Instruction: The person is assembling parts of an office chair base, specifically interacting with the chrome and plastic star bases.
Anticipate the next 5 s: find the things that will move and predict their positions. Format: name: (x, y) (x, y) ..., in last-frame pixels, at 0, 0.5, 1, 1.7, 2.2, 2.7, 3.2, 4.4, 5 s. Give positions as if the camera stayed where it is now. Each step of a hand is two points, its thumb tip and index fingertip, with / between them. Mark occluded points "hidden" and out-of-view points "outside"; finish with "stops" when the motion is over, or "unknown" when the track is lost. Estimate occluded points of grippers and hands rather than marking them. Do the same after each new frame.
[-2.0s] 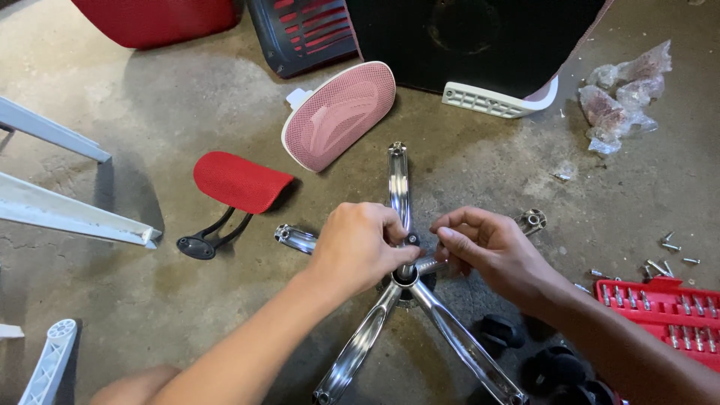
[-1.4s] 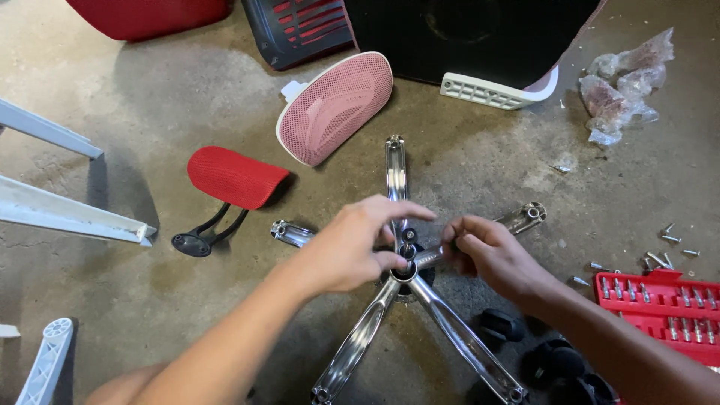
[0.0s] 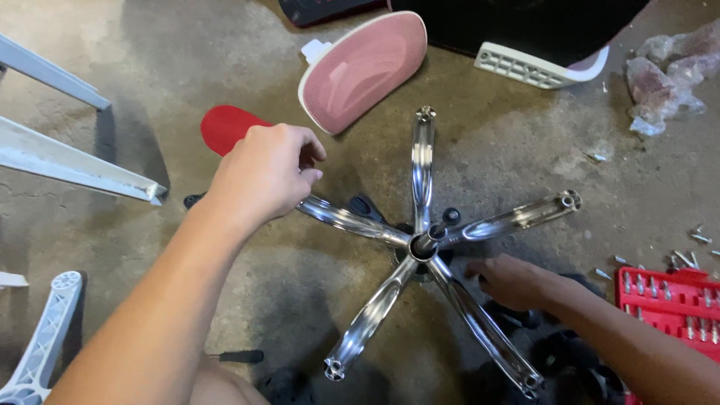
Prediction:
left hand: (312, 173)/(316, 157) (333, 182)/(324, 165) (373, 231)/(372, 189) (441, 245)/(454, 208) (430, 231)/(432, 204) (435, 228)/(439, 204) (434, 227)/(425, 212) (429, 243)/(458, 167) (376, 308)/(348, 275)
right hand: (480, 284)/(470, 281) (444, 315)/(465, 300) (487, 268)/(487, 260) (516, 271)/(516, 264) (538, 233)/(542, 223) (519, 225)/(527, 226) (531, 243)/(540, 236) (469, 220)/(475, 209) (445, 241)/(471, 223)

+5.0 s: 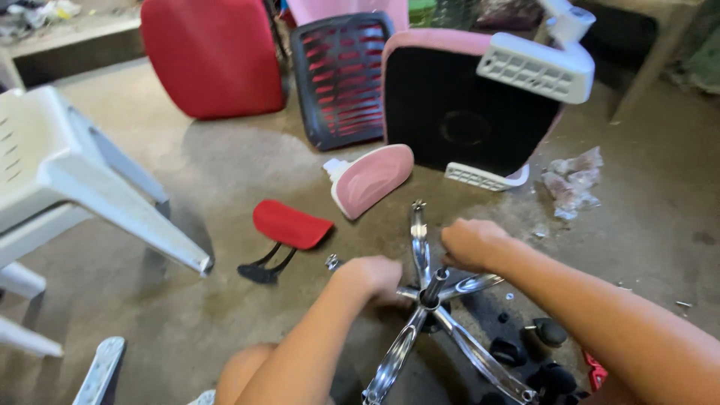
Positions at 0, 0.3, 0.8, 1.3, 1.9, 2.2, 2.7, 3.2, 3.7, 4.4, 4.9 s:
chrome five-star chair base: (429, 300) (429, 300) (429, 300) (429, 300) (419, 295) (407, 293) (419, 267) (436, 247) (447, 174) (521, 53) (429, 134)
left hand: (406, 312)/(382, 298) (412, 301)/(396, 262) (419, 249)/(426, 205) (406, 337)/(408, 326) (395, 362)/(386, 349) (382, 363)/(368, 343) (385, 338)/(374, 327) (385, 324)/(374, 302) (382, 267)/(371, 231) (410, 161)/(364, 72) (205, 225)/(232, 211)
right hand: (445, 264)/(458, 254) (428, 258)/(430, 234) (408, 213)/(419, 232) (479, 247)/(494, 248) (519, 299)/(529, 288) (516, 310)/(525, 294) (499, 326)/(524, 315) (470, 347)/(480, 322) (470, 262)/(485, 248) (449, 166)/(460, 177) (408, 220)/(458, 157)

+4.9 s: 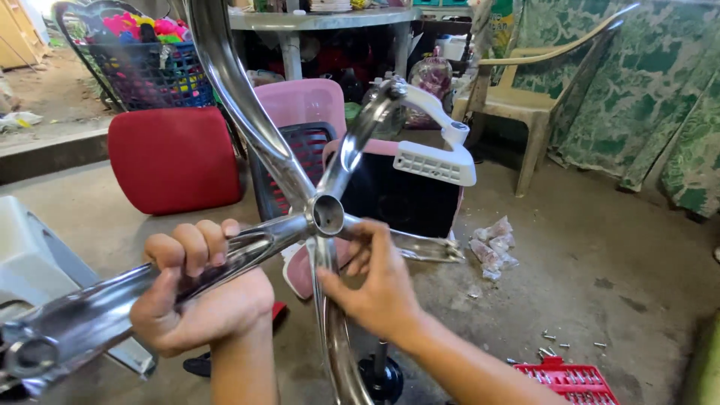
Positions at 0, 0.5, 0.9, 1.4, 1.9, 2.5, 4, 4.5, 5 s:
chrome five-star chair base: (325, 215) (337, 243) (332, 250) (360, 246) (323, 225) (168, 301) hidden hidden hidden
left hand: (163, 287)/(182, 280) (136, 310)/(181, 288) (111, 316)/(176, 297) (215, 218)/(219, 205) (243, 308)/(213, 275) (171, 338)/(144, 333) unknown
right hand: (320, 276)/(351, 229) (339, 269)/(357, 234) (355, 251)/(381, 236) (358, 251)/(358, 270) (309, 231)/(311, 263) (157, 318)/(192, 332) outside outside outside

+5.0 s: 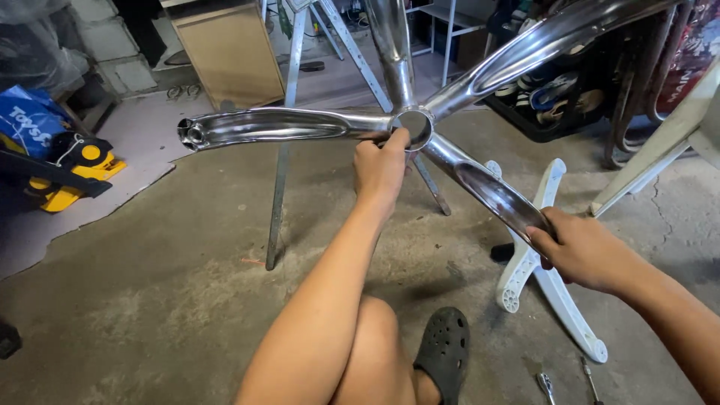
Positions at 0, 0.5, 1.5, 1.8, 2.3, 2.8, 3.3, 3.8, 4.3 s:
chrome five-star chair base: (412, 128) (178, 104) (180, 160) (250, 132) (348, 133) (378, 150) (393, 168) (375, 173) (360, 164)
left hand: (406, 131)/(408, 148) (186, 116)/(209, 122) (179, 163)/(225, 148) (257, 134)/(288, 140) (341, 136)/(349, 165) (371, 152)/(361, 172) (388, 170)/(371, 184) (372, 171)/(362, 189) (355, 165)/(345, 188)
right hand: (524, 229)/(540, 242) (528, 212)/(545, 187) (526, 234)/(539, 206) (520, 226)/(534, 198) (522, 212)/(543, 171) (518, 214)/(542, 164) (572, 222)/(578, 196) (519, 268)/(531, 297) (516, 283)/(518, 292)

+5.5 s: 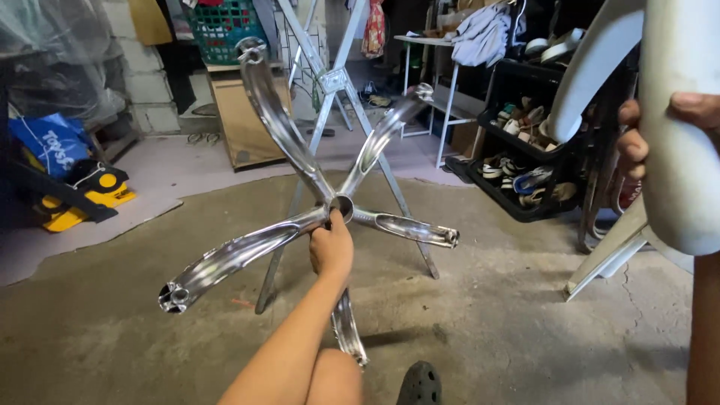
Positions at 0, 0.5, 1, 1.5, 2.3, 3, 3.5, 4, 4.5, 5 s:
chrome five-star chair base: (340, 209) (339, 197) (368, 197) (364, 189) (344, 193) (337, 187) (335, 183) stops
white plastic five-star chair base: (669, 79) (669, 72) (659, 42) outside outside outside outside outside outside outside
left hand: (335, 212)/(334, 231) (346, 204)/(357, 220) (386, 217)/(375, 220) (390, 211)/(384, 212) (374, 208)/(367, 210) (365, 200)/(360, 204) (363, 199)/(359, 205) (364, 195)/(360, 202) (358, 196)/(355, 204) (365, 203)/(365, 204)
right hand: (674, 114)/(633, 131) (661, 125)/(624, 139) (636, 160)/(622, 128) (614, 179)/(606, 141) (457, 123)/(471, 72) (416, 122)/(461, 34) (433, 119)/(488, 26) (426, 130)/(474, 42) (439, 130)/(465, 50) (500, 211)/(516, 141)

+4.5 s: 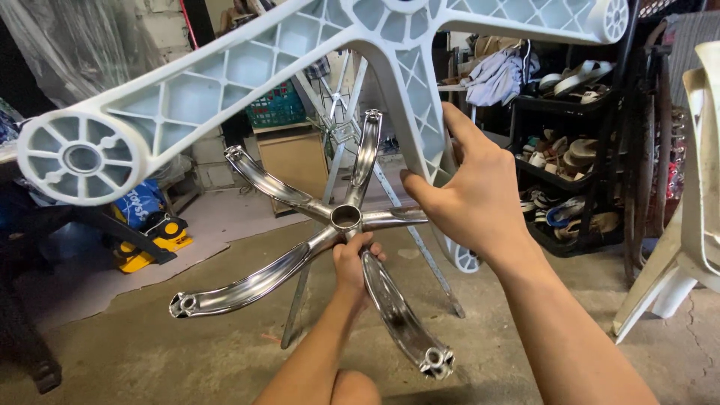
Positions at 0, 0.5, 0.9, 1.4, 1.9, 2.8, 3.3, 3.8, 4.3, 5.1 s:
chrome five-star chair base: (345, 217) (345, 216) (374, 231) (405, 230) (409, 239) (410, 240) (409, 253) (428, 267) (463, 275) (444, 258)
white plastic five-star chair base: (394, 13) (464, 57) (502, 213) (500, 255) (508, 252) (509, 270) (492, 282) (563, 366) outside outside
left hand: (366, 232)/(364, 240) (373, 239)/(374, 240) (396, 254)/(391, 248) (415, 262)/(372, 212) (411, 273)/(378, 215) (419, 276)/(402, 222) (415, 277)/(399, 218) (433, 302)/(421, 253) (456, 306)/(456, 297) (444, 295)/(419, 243)
right hand: (408, 176)/(426, 112) (472, 247)/(491, 182) (507, 326)/(510, 305) (516, 343)/(494, 356) (514, 370)/(511, 375) (520, 393)/(512, 397) (515, 369)/(493, 386) (561, 387)/(557, 398) outside outside

